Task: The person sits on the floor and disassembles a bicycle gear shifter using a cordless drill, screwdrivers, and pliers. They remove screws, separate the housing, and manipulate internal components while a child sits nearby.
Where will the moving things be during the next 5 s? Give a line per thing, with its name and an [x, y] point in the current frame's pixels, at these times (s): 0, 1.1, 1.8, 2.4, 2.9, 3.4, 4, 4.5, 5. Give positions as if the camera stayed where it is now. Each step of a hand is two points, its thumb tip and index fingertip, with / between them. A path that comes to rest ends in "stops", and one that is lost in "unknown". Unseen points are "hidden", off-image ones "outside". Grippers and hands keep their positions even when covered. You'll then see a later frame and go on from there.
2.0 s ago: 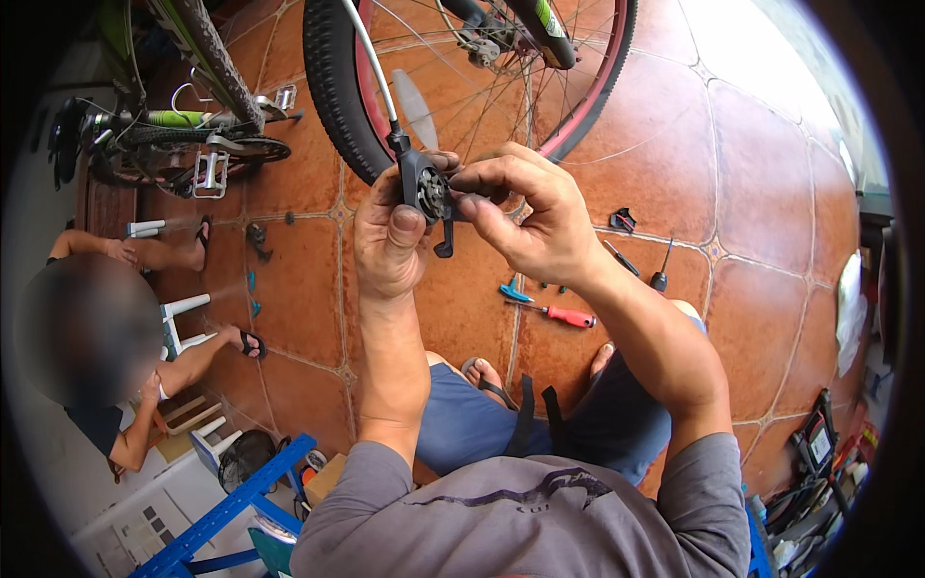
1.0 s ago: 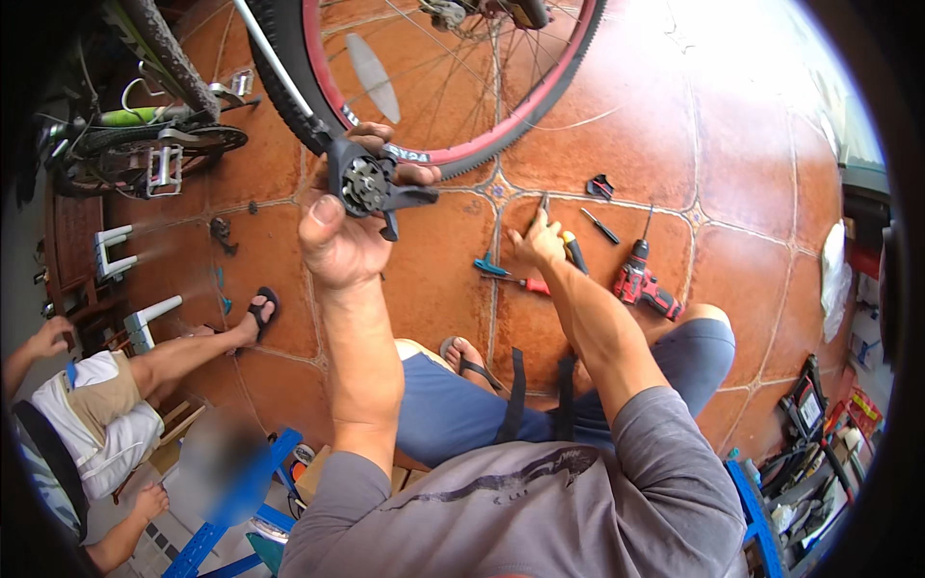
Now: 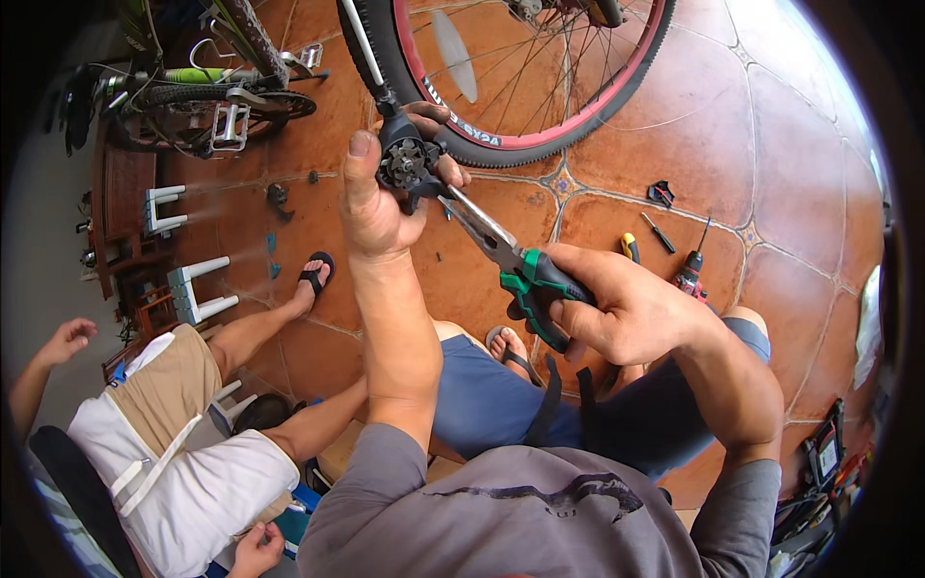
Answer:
black bicycle gear shifter: [406, 162] [381, 175] [381, 167] [382, 169] [371, 170] [374, 174] [372, 181] [368, 182] [377, 181]
green-handled needle-nose pliers: [517, 266] [467, 238] [463, 234] [468, 217] [458, 235] stops
left hand: [337, 142]/[432, 127] [346, 167]/[393, 145] [365, 167]/[391, 146] [363, 162]/[384, 142] [318, 160]/[393, 141] [326, 163]/[393, 149] [333, 169]/[389, 151] stops
right hand: [565, 310]/[525, 289] [520, 269]/[504, 272] [513, 266]/[486, 261] [519, 247]/[491, 228] [513, 266]/[495, 272] [515, 262]/[498, 266] [508, 266]/[492, 265] stops

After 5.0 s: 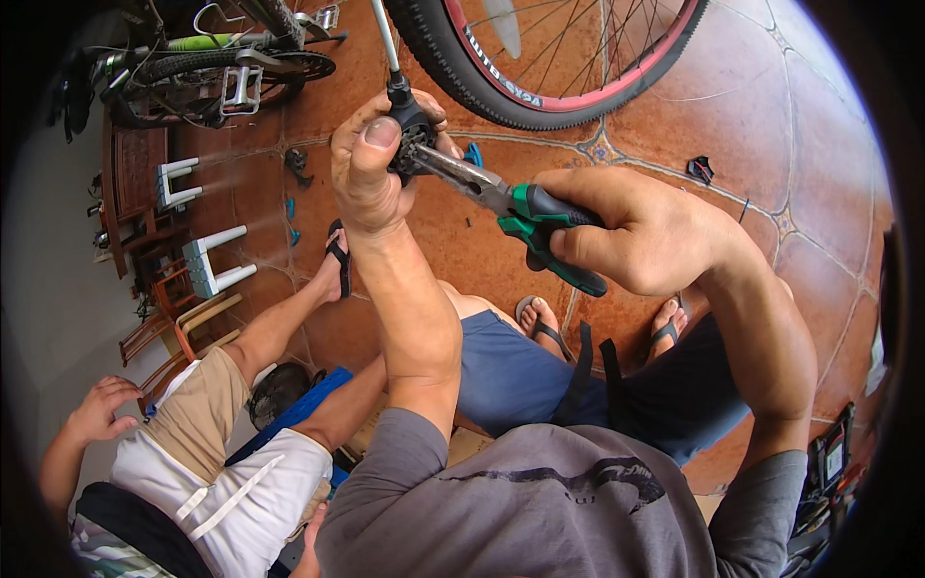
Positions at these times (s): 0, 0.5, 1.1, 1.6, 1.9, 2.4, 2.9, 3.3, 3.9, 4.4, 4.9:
black bicycle gear shifter: [413, 140] [421, 130] [425, 125] [428, 122] [427, 125] [431, 122] [427, 131] [426, 133] [427, 133] [425, 130] [417, 129]
green-handled needle-nose pliers: [513, 205] [509, 199] [509, 197] [531, 191] [539, 174] [528, 168] [520, 172] [520, 173] [516, 175] [505, 179] [508, 181]
left hand: [369, 125]/[426, 107] [390, 109]/[434, 106] [397, 105]/[438, 104] [378, 93]/[443, 90] [374, 81]/[446, 91] [386, 76]/[444, 89] [387, 89]/[437, 101] [393, 89]/[432, 118] [394, 91]/[433, 110] [397, 95]/[420, 114] [374, 99]/[422, 109]
right hand: [567, 244]/[547, 241] [550, 238]/[514, 230] [564, 235]/[524, 217] [587, 236]/[540, 212] [597, 222]/[557, 195] [594, 212]/[535, 156] [578, 217]/[528, 167] [570, 220]/[525, 177] [568, 216]/[518, 176] [553, 216]/[504, 166] [566, 221]/[519, 168]

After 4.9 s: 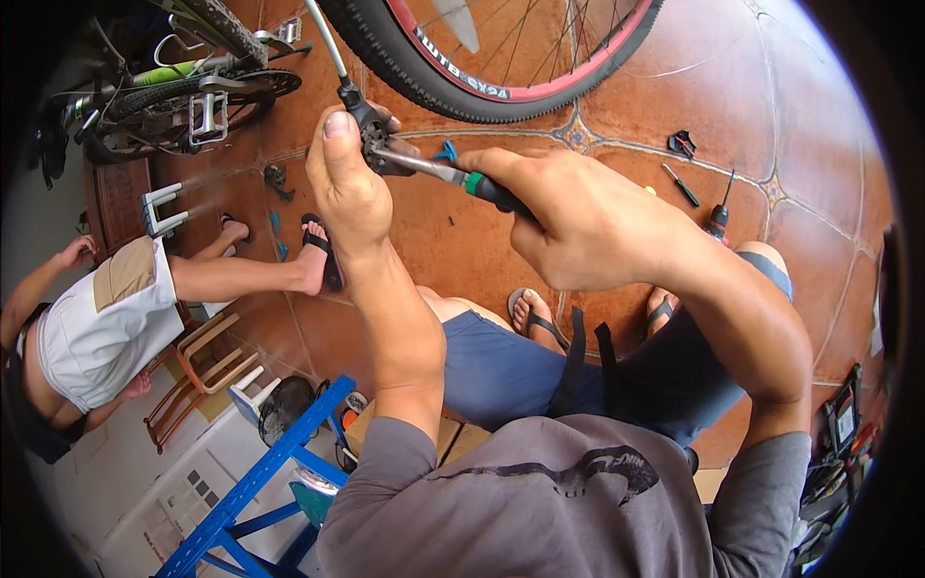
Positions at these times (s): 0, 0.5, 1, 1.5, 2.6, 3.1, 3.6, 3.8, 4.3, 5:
black bicycle gear shifter: [374, 140] [377, 140] [423, 122] [436, 131] [446, 117] [444, 113] [464, 96] [475, 84] [505, 100] [518, 85]
green-handled needle-nose pliers: [471, 182] [610, 149] [605, 165] [597, 193] [614, 204] stops
left hand: [326, 116]/[378, 118] [296, 107]/[399, 103] [342, 88]/[440, 78] [360, 120]/[450, 81] [364, 115]/[450, 64] [368, 109]/[447, 64] [382, 95]/[451, 52] [398, 102]/[469, 49] [531, 155]/[478, 54] [511, 123]/[495, 69]
right hand: [536, 217]/[482, 168] [623, 170]/[627, 167] [614, 183]/[613, 161] [597, 205]/[604, 184] [586, 131]/[579, 104] [591, 112]/[587, 83] [516, 158]/[513, 92] [519, 146]/[516, 74] [526, 149]/[508, 79] [544, 138]/[524, 83]

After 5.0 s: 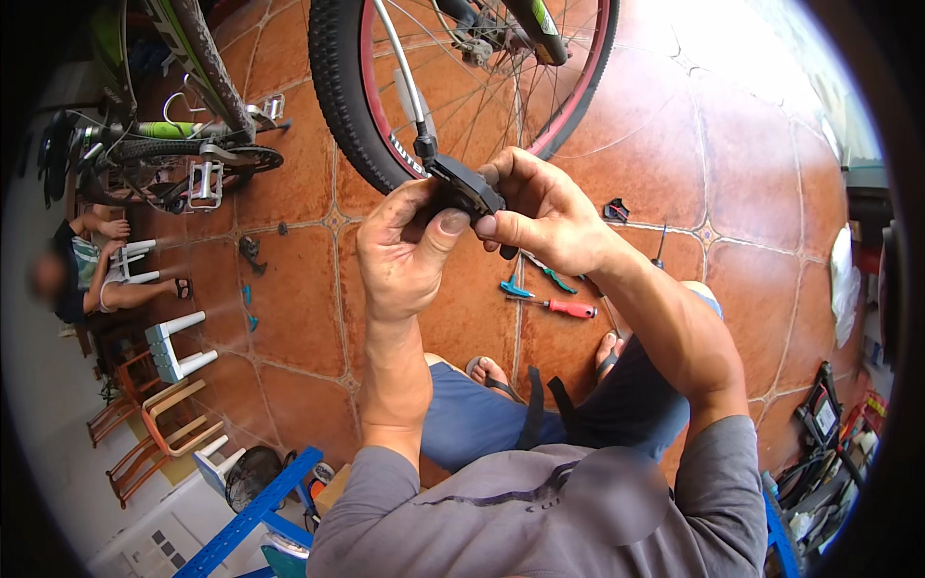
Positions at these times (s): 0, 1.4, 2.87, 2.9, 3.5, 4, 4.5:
black bicycle gear shifter: [465, 189] [447, 192] [447, 236] [445, 235] [448, 219] [444, 204] [453, 159]
left hand: [461, 218]/[450, 177] [437, 196]/[425, 143] [423, 220]/[441, 177] [423, 218]/[441, 177] [420, 202]/[442, 180] [390, 191]/[440, 174] [394, 164]/[473, 141]
right hand: [483, 228]/[470, 186] [478, 210]/[473, 175] [407, 113]/[410, 131] [408, 113]/[411, 129] [423, 111]/[417, 116] [411, 113]/[417, 130] [422, 81]/[414, 98]

